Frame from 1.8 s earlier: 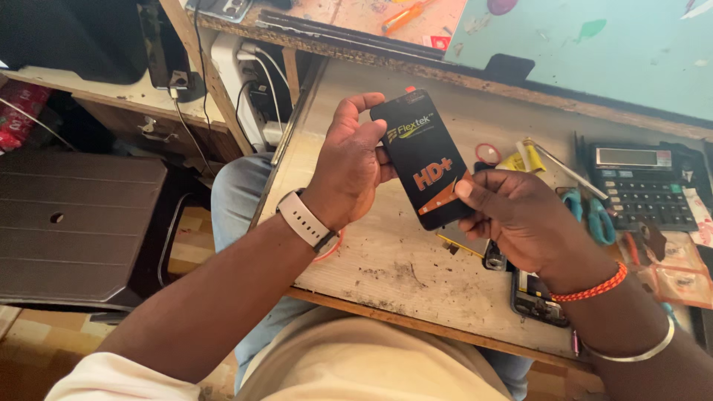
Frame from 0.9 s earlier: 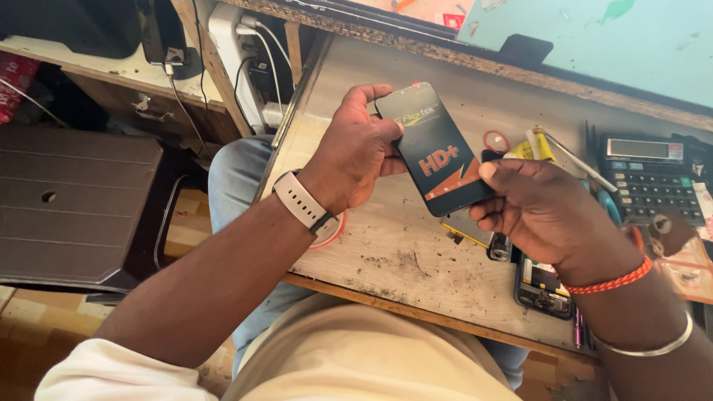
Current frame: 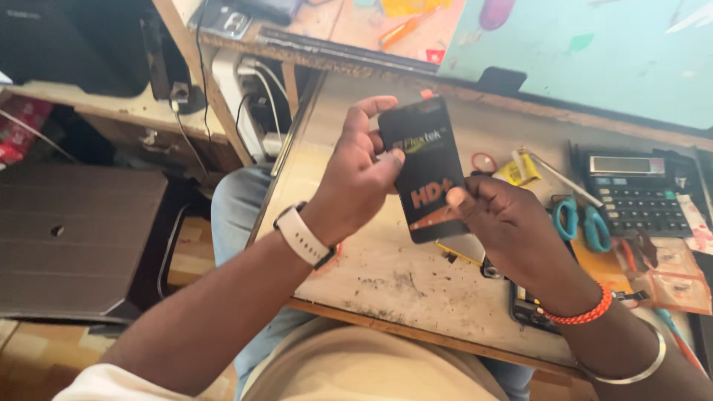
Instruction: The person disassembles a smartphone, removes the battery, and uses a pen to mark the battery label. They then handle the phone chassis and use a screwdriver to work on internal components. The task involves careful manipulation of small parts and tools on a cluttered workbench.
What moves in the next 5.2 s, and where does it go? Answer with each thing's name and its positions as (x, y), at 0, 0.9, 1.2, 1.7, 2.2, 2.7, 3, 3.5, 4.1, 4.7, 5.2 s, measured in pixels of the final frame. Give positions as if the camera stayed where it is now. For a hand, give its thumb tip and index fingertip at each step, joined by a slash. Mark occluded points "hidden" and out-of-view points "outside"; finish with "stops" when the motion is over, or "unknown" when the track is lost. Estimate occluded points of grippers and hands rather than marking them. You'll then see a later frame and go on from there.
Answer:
opened smartphone with new screen: (424, 169) (434, 183) (421, 162) (432, 179) (442, 227) (435, 228) (434, 228) stops
left hand: (399, 157)/(393, 106) (417, 159)/(418, 137) (400, 130)/(396, 117) (427, 165)/(439, 156) (440, 214)/(456, 191) (439, 216)/(453, 197) (440, 212)/(451, 197) (434, 216)/(448, 194) (432, 213)/(446, 194) (435, 211)/(444, 192) (429, 211)/(439, 198)
right hand: (454, 200)/(443, 204) (451, 208)/(453, 210) (447, 216)/(454, 212) (413, 265)/(431, 210) (453, 196)/(461, 174) (449, 204)/(445, 189) (446, 205)/(438, 189) (445, 215)/(430, 192) (444, 209)/(437, 188) stops

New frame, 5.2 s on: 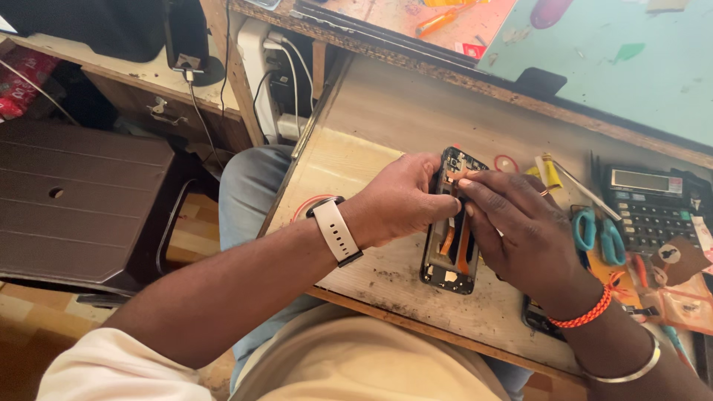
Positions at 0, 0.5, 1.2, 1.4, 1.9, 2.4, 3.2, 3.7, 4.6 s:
right hand: (472, 206)/(464, 181) (472, 206)/(462, 182) (472, 207)/(462, 188) (473, 206)/(466, 185) (471, 205)/(472, 184) (469, 211)/(471, 192) (468, 213)/(466, 192) (476, 214)/(462, 193) (475, 222)/(464, 196)

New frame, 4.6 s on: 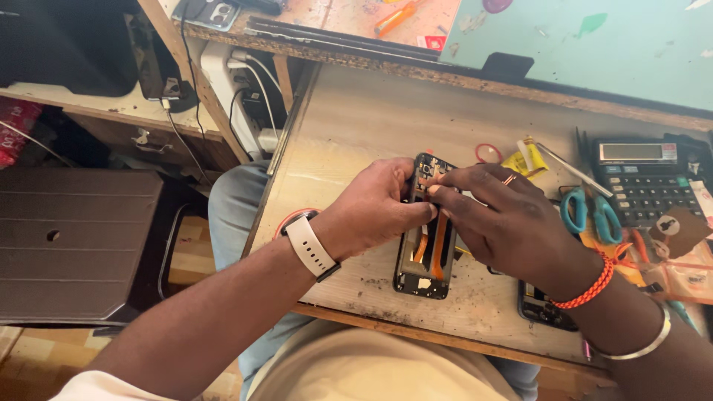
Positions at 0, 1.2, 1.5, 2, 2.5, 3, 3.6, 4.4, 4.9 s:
opened smartphone with new screen: (429, 226) (446, 230) (445, 231) (446, 231) (444, 231) (438, 240) (438, 242) (434, 250) (435, 226)
left hand: (432, 212)/(434, 200) (453, 219)/(457, 203) (452, 219)/(458, 201) (453, 220)/(460, 201) (450, 221)/(455, 204) (448, 225)/(453, 212) (449, 222)/(459, 204) (447, 234)/(447, 219) (452, 207)/(455, 194)
right hand: (454, 217)/(437, 193) (465, 200)/(448, 176) (464, 199)/(449, 177) (465, 201)/(450, 176) (458, 201)/(454, 172) (454, 208)/(448, 177) (467, 203)/(440, 182) (456, 215)/(448, 197) (451, 185)/(446, 170)

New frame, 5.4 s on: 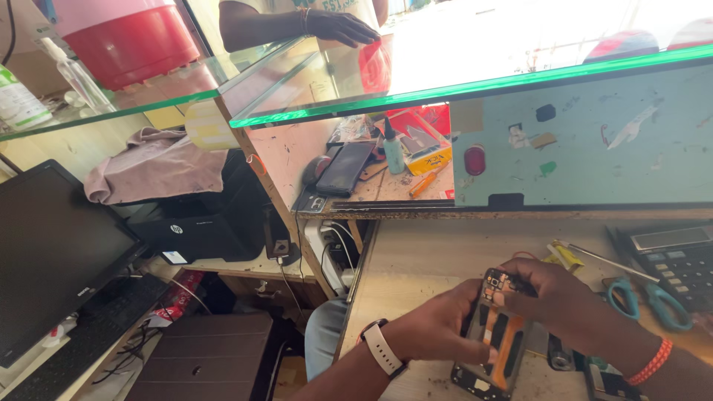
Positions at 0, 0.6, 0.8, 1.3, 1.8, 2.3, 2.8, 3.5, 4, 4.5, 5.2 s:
opened smartphone with new screen: (495, 335) (487, 338) (485, 339) (482, 340) (478, 340) (435, 286) (444, 287) (453, 287) (477, 293) stops
white phone battery with yellow edges: (525, 352) (525, 352) (525, 352) (525, 352) (525, 352) (510, 331) (508, 328) (525, 276) (485, 298) (480, 302) (479, 303)
left hand: (490, 351)/(499, 299) (492, 324)/(492, 303) (486, 322)/(487, 314) (486, 318)/(483, 316) (485, 318)/(482, 317) (427, 269)/(436, 261) (435, 271)/(443, 263) (443, 274)/(447, 263) (463, 291)/(465, 267) (462, 294)/(465, 264) (468, 300)/(465, 263)
right hand: (493, 295)/(491, 285) (495, 307)/(495, 290) (496, 310)/(497, 298) (490, 312)/(491, 302) (488, 315)/(496, 303) (500, 368)/(511, 297) (501, 355)/(503, 299) (545, 270)/(558, 256) (498, 308)/(503, 281) (497, 313)/(503, 291) (498, 310)/(501, 306)

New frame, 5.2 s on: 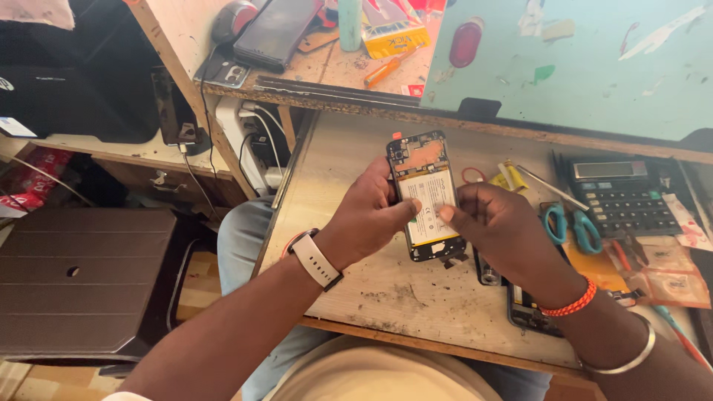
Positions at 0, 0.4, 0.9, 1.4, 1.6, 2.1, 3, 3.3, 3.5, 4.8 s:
opened smartphone with new screen: (427, 196) (445, 208) (449, 211) (448, 214) (449, 218) (446, 221) (439, 227) (443, 224) (446, 220) (442, 194)
white phone battery with yellow edges: (430, 207) (444, 222) (448, 225) (447, 229) (448, 233) (444, 235) (440, 240) (443, 237) (445, 231) (445, 207)
left hand: (419, 204)/(419, 162) (434, 219)/(433, 181) (439, 222)/(441, 178) (437, 226)/(438, 179) (439, 228)/(441, 186) (425, 198)/(438, 197) (421, 198)/(440, 192) (428, 206)/(437, 195) (438, 220)/(452, 194) (419, 211)/(436, 191)
right hand: (446, 215)/(447, 211) (458, 197)/(461, 187) (463, 193)/(455, 185) (464, 200)/(447, 188) (462, 200)/(445, 186) (456, 205)/(440, 185) (452, 201)/(438, 191) (459, 195)/(441, 183) (459, 191)/(440, 183) (457, 213)/(447, 201)

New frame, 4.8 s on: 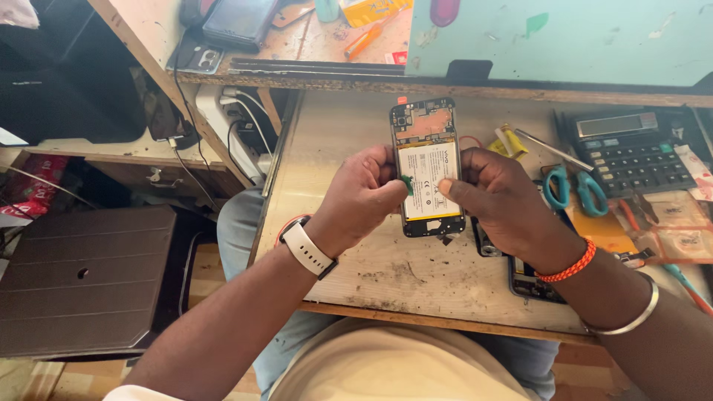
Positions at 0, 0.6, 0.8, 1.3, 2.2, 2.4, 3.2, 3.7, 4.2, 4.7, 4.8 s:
opened smartphone with new screen: (428, 167) (424, 171) (419, 175) (421, 178) (443, 179) (440, 183) (431, 192) (430, 187) (428, 192) (446, 187) (446, 187)
white phone battery with yellow edges: (430, 180) (427, 184) (421, 188) (427, 189) (447, 188) (444, 193) (436, 199) (435, 194) (435, 199) (450, 198) (450, 199)
small piece of clear tape: hidden hidden hidden hidden hidden hidden hidden hidden outside (429, 215) (432, 214)
left hand: (405, 187)/(421, 166) (419, 184)/(418, 162) (421, 186)/(422, 163) (414, 187)/(414, 169) outside outside outside outside outside (416, 215)/(414, 201) (424, 212)/(420, 203)
right hand: (444, 186)/(434, 174) (440, 191)/(431, 182) (426, 202)/(423, 184) (413, 189)/(404, 180) (438, 197)/(433, 170) (435, 200)/(430, 175) (426, 202)/(425, 175) (426, 197)/(425, 176) (430, 209)/(421, 177) (440, 208)/(433, 192) (441, 209)/(434, 193)

